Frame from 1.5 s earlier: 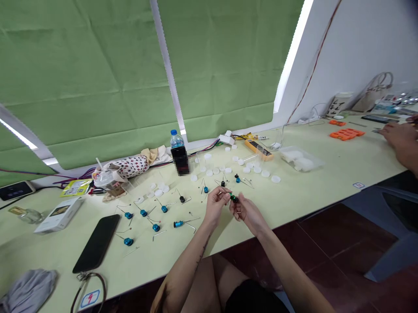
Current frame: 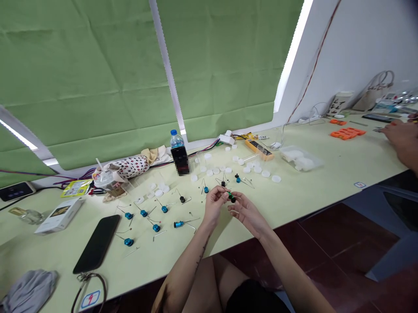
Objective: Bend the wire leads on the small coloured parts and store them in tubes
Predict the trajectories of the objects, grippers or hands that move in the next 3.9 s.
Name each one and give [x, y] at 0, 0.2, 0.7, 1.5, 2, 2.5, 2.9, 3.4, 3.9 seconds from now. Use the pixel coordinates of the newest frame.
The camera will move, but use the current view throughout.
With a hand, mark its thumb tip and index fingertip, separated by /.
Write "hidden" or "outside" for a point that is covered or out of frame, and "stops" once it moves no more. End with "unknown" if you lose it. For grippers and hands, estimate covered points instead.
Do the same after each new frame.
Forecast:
left hand: [229, 193]/[228, 195] [229, 193]/[228, 195] [228, 193]/[228, 195] [228, 192]/[227, 195] [226, 192]/[226, 193] [225, 190]/[229, 191] [230, 195]/[230, 190] [233, 198]/[232, 192] [237, 201]/[235, 195]
right hand: [237, 200]/[232, 197] [236, 198]/[231, 203] [237, 200]/[233, 197] [236, 202]/[234, 199] [238, 201]/[234, 200] [240, 204]/[239, 204] [256, 208]/[250, 209] [243, 198]/[239, 199] [245, 199]/[240, 200]

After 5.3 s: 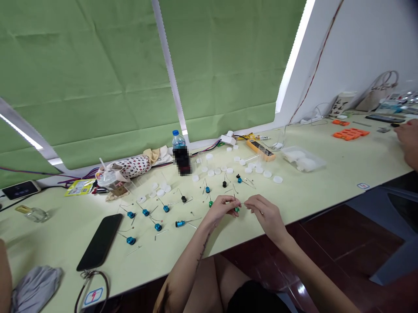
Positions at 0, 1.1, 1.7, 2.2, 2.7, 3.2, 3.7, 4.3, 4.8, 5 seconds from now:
left hand: [241, 202]/[242, 209] [238, 198]/[239, 203] [238, 199]/[239, 203] [237, 198]/[238, 203] stops
right hand: [250, 206]/[245, 207] [248, 203]/[242, 200] [252, 202]/[247, 198] [251, 202]/[243, 197] [251, 204]/[244, 205] [252, 201]/[245, 199] [252, 201]/[244, 200] [248, 205]/[243, 196] [245, 203]/[243, 210] [244, 205]/[241, 207]

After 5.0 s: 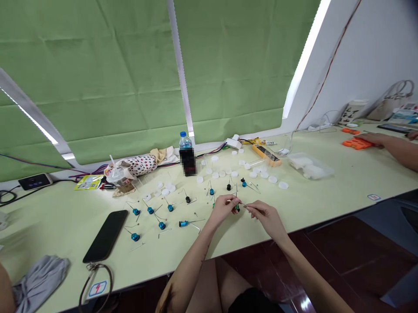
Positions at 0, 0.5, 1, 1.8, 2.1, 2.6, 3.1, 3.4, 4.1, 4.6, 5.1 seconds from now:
green metal part with wire leads: [237, 208] [234, 204] [237, 206] [243, 222] [247, 220] [247, 218] [246, 217] [246, 218] [247, 221] [245, 216] [253, 205]
left hand: [240, 198]/[242, 205] [237, 196]/[238, 202] [241, 201]/[242, 202] [240, 225]/[248, 221] [240, 226]/[250, 224] [243, 224]/[249, 223] [246, 221]/[245, 218] [245, 222]/[246, 219] [240, 184]/[241, 182] [236, 183]/[239, 182] [231, 180]/[238, 183]
right hand: [250, 207]/[245, 209] [254, 209]/[252, 212] [253, 210]/[247, 205] [259, 212]/[251, 208] [262, 217]/[252, 213] [254, 218]/[251, 207] [250, 205]/[244, 196] [235, 183]/[235, 178] [248, 168]/[244, 171] [247, 219]/[244, 219] [253, 209]/[253, 209]

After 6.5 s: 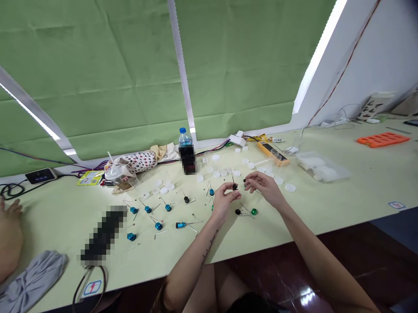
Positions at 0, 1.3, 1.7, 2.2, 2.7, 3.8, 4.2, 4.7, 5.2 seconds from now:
black metal part with wire leads: [234, 187] [238, 195] [238, 200] [240, 200] hidden [238, 202] stops
thin silver hex key: [244, 182] [244, 190] [247, 194] [247, 194] [245, 193] [246, 194] stops
left hand: [239, 191]/[237, 185] [238, 190]/[241, 193] [241, 192]/[242, 197] stops
right hand: [250, 181]/[247, 178] [251, 195]/[242, 192] [252, 192]/[251, 205] [254, 195]/[249, 192] [248, 194]/[251, 204] [254, 196]/[249, 202] [256, 193]/[250, 194] [260, 194]/[252, 200] [257, 196]/[250, 197]

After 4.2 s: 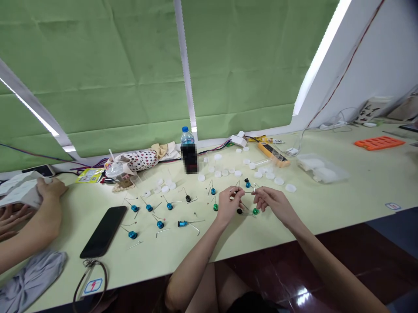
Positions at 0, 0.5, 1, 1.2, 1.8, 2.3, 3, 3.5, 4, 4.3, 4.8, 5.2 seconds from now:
black metal part with wire leads: [239, 201] [239, 200] [241, 200] [241, 200] [241, 200] [240, 198] [239, 199] [237, 192] [243, 200] [253, 209] [244, 194] [249, 201]
thin silver hex key: [250, 192] [251, 192] [252, 193] [253, 195] [250, 191] [244, 192] [241, 195] hidden hidden hidden hidden hidden
left hand: [245, 192]/[246, 197] [246, 192]/[247, 197] [246, 194]/[248, 198] [248, 196]/[251, 198] [243, 192]/[244, 199] [240, 189]/[244, 193] [239, 190]/[243, 195] [236, 185]/[243, 184] [247, 192]/[251, 196] [256, 202]/[259, 207] [251, 197]/[253, 193] [257, 206]/[259, 202]
right hand: [259, 192]/[253, 193] [263, 193]/[256, 199] [261, 195]/[253, 196] [258, 192]/[259, 209] [261, 194]/[252, 192] [245, 193]/[242, 194] [245, 194]/[239, 196] [237, 187]/[239, 191] [238, 195]/[236, 191] [237, 192]/[235, 189] [252, 175]/[246, 182] [248, 175]/[247, 180]

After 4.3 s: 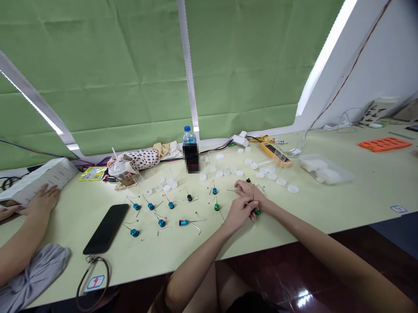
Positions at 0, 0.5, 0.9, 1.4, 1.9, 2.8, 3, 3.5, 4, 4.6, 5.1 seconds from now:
black metal part with wire leads: [254, 209] [245, 194] [250, 201] [262, 211] [242, 190] [245, 193] [247, 192] [244, 193] [244, 190] [242, 190] [241, 189]
left hand: [257, 202]/[261, 207] [252, 197]/[254, 193] [259, 206]/[260, 202] [269, 220]/[271, 212] [241, 189]/[243, 184] [243, 191]/[243, 195] [245, 191]/[243, 193] [243, 190]/[240, 193] [242, 190]/[240, 193] [239, 188]/[237, 192] [238, 188]/[237, 193]
right hand: [238, 191]/[236, 189] [254, 175]/[248, 181] [250, 175]/[248, 180] [232, 184]/[232, 187] [241, 177]/[241, 187] [247, 193]/[246, 196] [249, 187]/[248, 200] [247, 190]/[247, 192] [248, 189]/[245, 189] [243, 192]/[242, 187] [244, 190]/[242, 188]

